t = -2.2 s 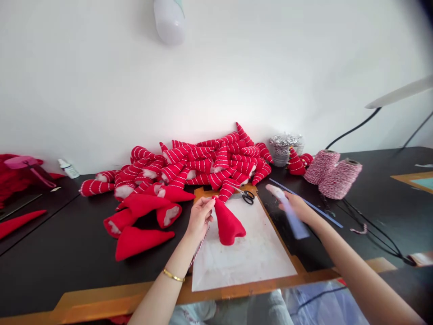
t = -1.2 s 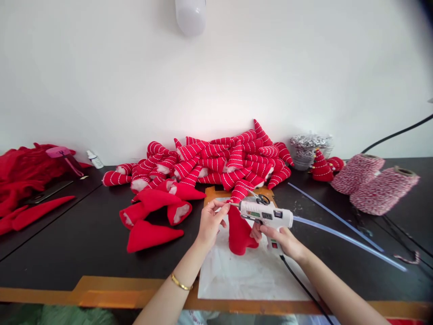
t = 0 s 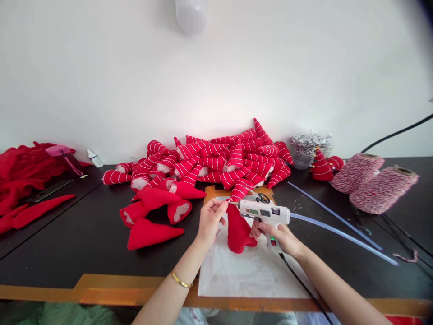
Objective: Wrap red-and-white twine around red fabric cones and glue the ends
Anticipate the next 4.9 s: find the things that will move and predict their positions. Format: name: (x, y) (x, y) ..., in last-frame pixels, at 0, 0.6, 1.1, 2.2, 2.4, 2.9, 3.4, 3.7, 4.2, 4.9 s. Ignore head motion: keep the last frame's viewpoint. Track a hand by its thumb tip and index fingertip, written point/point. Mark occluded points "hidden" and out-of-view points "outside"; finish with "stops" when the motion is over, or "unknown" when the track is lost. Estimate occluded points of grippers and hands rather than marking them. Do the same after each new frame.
red fabric cone: (237, 231) (238, 231) (238, 231) (238, 231) (238, 231) (241, 232) (238, 235) (240, 222) (244, 226) (247, 207)
white hot glue gun: (266, 214) (267, 214) (267, 214) (267, 214) (270, 211) (299, 201) (301, 207) stops
length of red-and-white twine: hidden hidden hidden hidden hidden (206, 256) (209, 246) (213, 237) (216, 249) (218, 261)
left hand: (229, 202)/(223, 209) (228, 202)/(223, 209) (229, 203)/(223, 209) (229, 203)/(224, 209) (229, 203)/(224, 209) (230, 203)/(224, 206) (226, 202)/(222, 205) (224, 198)/(229, 206) (245, 219)/(246, 225) (256, 221)/(245, 195)
right hand: (258, 223)/(259, 237) (259, 222)/(260, 235) (259, 222)/(259, 236) (259, 223)/(259, 237) (262, 218)/(260, 232) (298, 210)/(302, 205) (233, 220)/(225, 207) (239, 201)/(238, 195) (245, 200)/(239, 204) (260, 187)/(250, 190)

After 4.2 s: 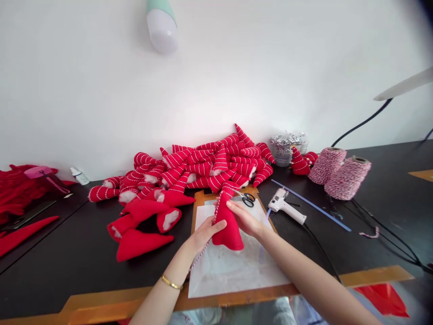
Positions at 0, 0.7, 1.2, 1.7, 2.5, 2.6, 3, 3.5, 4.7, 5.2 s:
red fabric cone: (227, 226) (231, 208) (216, 207) (212, 213) (205, 203) (205, 207) (204, 207) (205, 208) (206, 208) (209, 207)
length of red-and-white twine: (202, 251) (206, 263) (221, 253) (218, 263) (220, 266) (220, 264) (220, 263) (219, 265) (216, 267) (221, 267)
left hand: (227, 219)/(230, 225) (238, 220)/(229, 197) (215, 210)/(213, 201) (207, 208)/(210, 201) (211, 203)/(202, 197) (209, 202)/(200, 198) (207, 201)/(207, 201) (198, 199)/(209, 198) (201, 201)/(212, 196) (213, 204)/(207, 198)
right hand: (227, 202)/(223, 206) (242, 188)/(233, 192) (231, 199)/(235, 204) (223, 214)/(231, 221) (211, 226)/(217, 228) (211, 226)/(218, 229) (213, 222)/(217, 226) (214, 223)/(217, 226) (211, 226)/(218, 232) (212, 226)/(215, 230)

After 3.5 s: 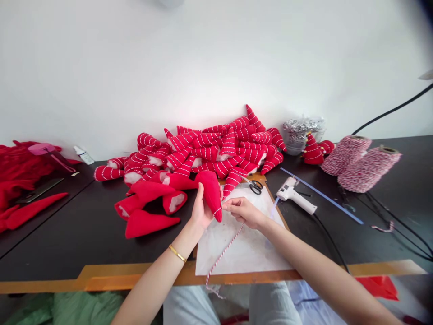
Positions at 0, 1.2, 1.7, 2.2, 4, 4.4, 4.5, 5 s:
red fabric cone: (211, 192) (213, 193) (216, 191) (215, 193) (215, 197) (219, 196) (216, 200) (216, 198)
length of red-and-white twine: (225, 247) (223, 250) (227, 250) (228, 247) (230, 250) (239, 250) stops
left hand: (204, 183)/(215, 183) (207, 185)/(219, 181) (220, 189)/(214, 182) (210, 184)/(222, 187) (206, 184)/(224, 187) (217, 187)/(212, 180) (224, 192)/(212, 181) (205, 182)/(223, 187)

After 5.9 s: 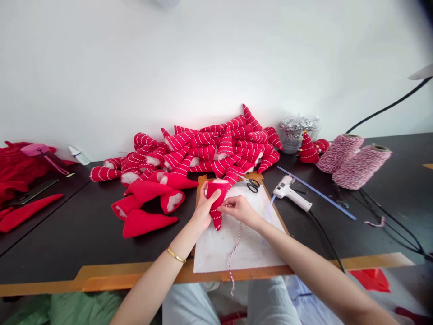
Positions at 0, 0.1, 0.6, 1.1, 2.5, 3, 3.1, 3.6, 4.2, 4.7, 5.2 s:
length of red-and-white twine: (235, 246) (236, 246) (241, 246) (240, 248) (242, 247) (245, 248) (245, 248) (245, 247) (240, 247) stops
left hand: (220, 189)/(210, 181) (222, 190)/(216, 184) (211, 184)/(221, 189) (211, 184)/(226, 190) (204, 183)/(225, 189) (220, 189)/(220, 187) (219, 186)/(221, 188) (203, 182)/(222, 187) (204, 182)/(216, 187) (208, 182)/(221, 186) (202, 183)/(223, 188)
right hand: (216, 208)/(222, 211) (216, 208)/(223, 212) (222, 207)/(228, 207) (222, 204)/(224, 208) (221, 202)/(224, 206) (219, 203)/(226, 207) (221, 203)/(228, 205) (223, 201)/(227, 204) (226, 200)/(232, 202) (224, 203)/(227, 204) (224, 201)/(226, 203)

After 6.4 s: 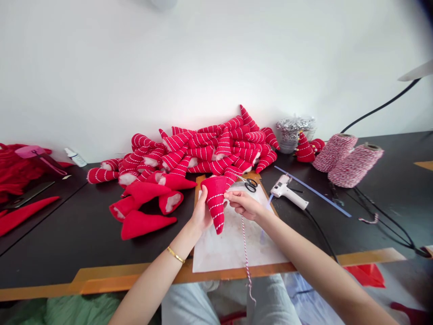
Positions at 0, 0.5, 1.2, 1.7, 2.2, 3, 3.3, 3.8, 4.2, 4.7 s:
left hand: (206, 183)/(218, 184) (208, 184)/(221, 185) (211, 186)/(219, 192) (210, 185)/(226, 189) (227, 196)/(222, 190) (228, 197)/(216, 186) (229, 199)/(222, 191) (222, 196)/(223, 196) (216, 188)/(227, 193) (227, 196)/(223, 192)
right hand: (224, 197)/(228, 200) (223, 195)/(228, 200) (224, 195)/(231, 199) (224, 195)/(227, 200) (226, 191)/(232, 197) (226, 190)/(230, 195) (226, 191)/(233, 197) (229, 188)/(236, 193) (229, 188)/(232, 191) (228, 188)/(229, 186)

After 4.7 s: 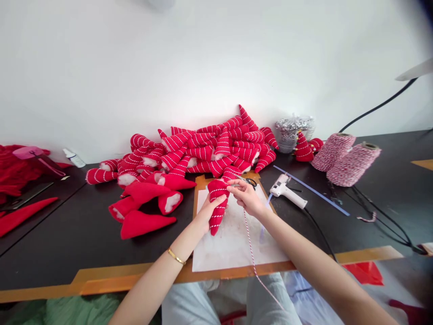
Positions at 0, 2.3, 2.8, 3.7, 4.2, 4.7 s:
red fabric cone: (218, 204) (216, 204) (214, 203) (223, 217) (221, 215) (221, 219)
length of red-and-white twine: (251, 247) (264, 246) stops
left hand: (227, 196)/(222, 192) (215, 188)/(219, 191) (212, 187)/(223, 191) (223, 194)/(223, 199) (218, 189)/(220, 192) (223, 196)/(224, 198)
right hand: (227, 188)/(228, 186) (228, 186)/(226, 184) (229, 187)/(229, 191) (226, 191)/(225, 192) (229, 192)/(229, 195) (225, 194)/(227, 198)

